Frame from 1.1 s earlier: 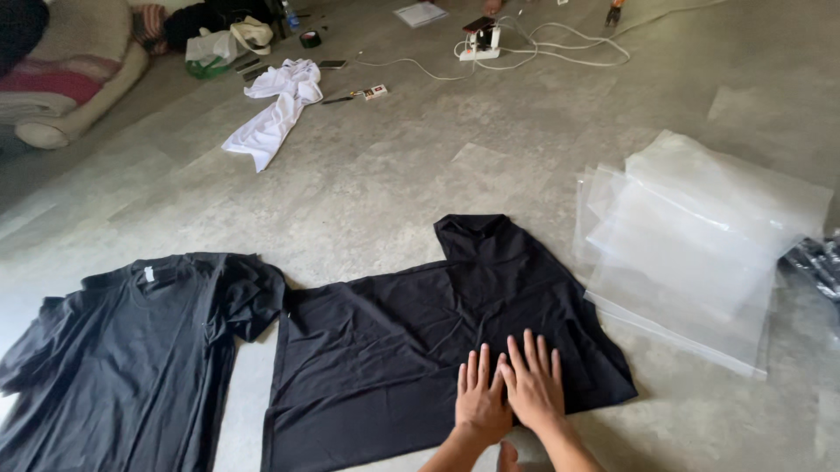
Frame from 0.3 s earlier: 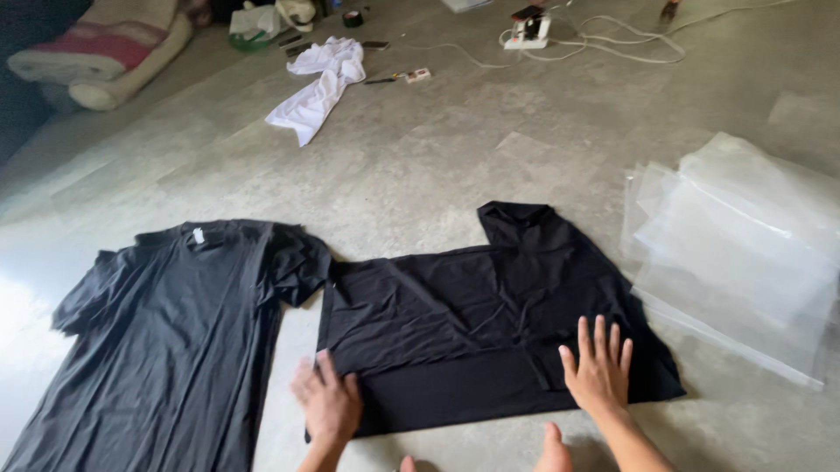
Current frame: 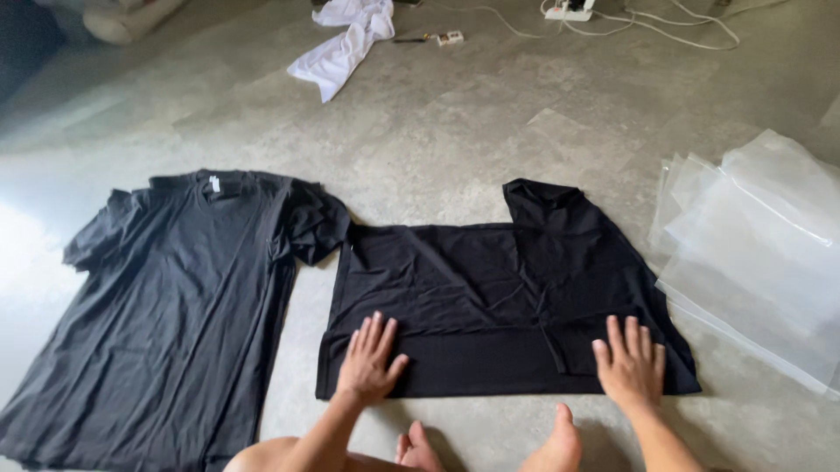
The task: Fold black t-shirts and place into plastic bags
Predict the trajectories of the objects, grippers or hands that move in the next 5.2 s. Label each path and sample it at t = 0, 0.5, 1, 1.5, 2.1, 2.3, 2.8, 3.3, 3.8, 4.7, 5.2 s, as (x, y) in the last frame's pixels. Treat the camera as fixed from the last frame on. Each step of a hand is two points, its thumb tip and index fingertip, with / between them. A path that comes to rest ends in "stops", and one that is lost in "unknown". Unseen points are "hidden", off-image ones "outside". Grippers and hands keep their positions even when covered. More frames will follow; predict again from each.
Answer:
black t-shirt: (499, 302) (499, 302) (499, 302) (499, 302) (497, 326) (498, 321) (496, 339) (494, 341) (490, 346) (477, 343) (484, 348)
left hand: (404, 359)/(392, 321) (478, 368)/(478, 331) (381, 334)/(364, 299) (352, 289)/(345, 264) (360, 245)/(363, 244) (367, 242)/(373, 237) (353, 284)/(358, 282) (342, 325)/(351, 312) (335, 339)/(343, 331) (584, 340)/(580, 333) (557, 319)/(550, 315)
right hand: (597, 347)/(613, 318) (503, 351)/(503, 317) (570, 348)/(586, 318) (573, 288)/(576, 265) (576, 207)/(581, 205) (609, 200)/(611, 198) (663, 318)/(655, 307) (673, 351)/(666, 340) (679, 375)/(664, 368) (640, 348)/(635, 330) (642, 325)/(644, 318)

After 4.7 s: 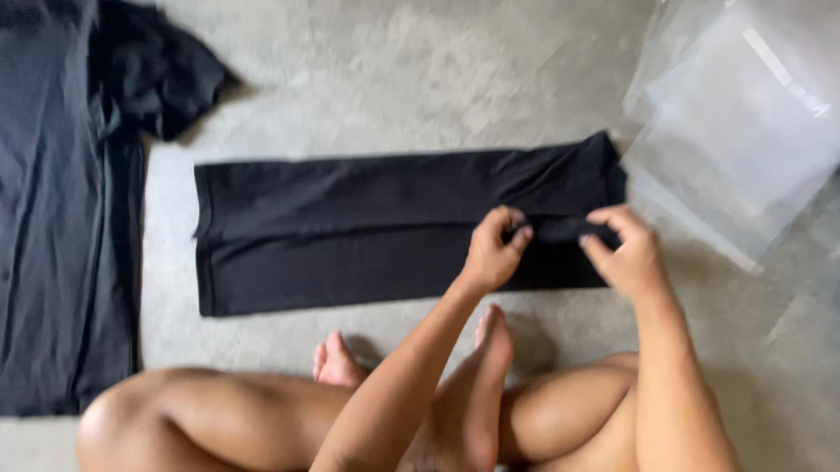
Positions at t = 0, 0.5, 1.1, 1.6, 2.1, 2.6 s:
black t-shirt: (409, 228) (418, 232) (426, 232) (419, 222) (420, 217) (431, 221)
left hand: (528, 233)/(524, 225) (500, 208)/(493, 203) (220, 172)/(215, 170) (282, 211)/(255, 170) (321, 232)/(328, 208) (466, 224)/(447, 210)
right hand: (588, 240)/(588, 220) (594, 210)/(598, 202) (603, 135)/(615, 119) (573, 187)/(592, 164) (586, 194)/(595, 175) (580, 198)/(591, 187)

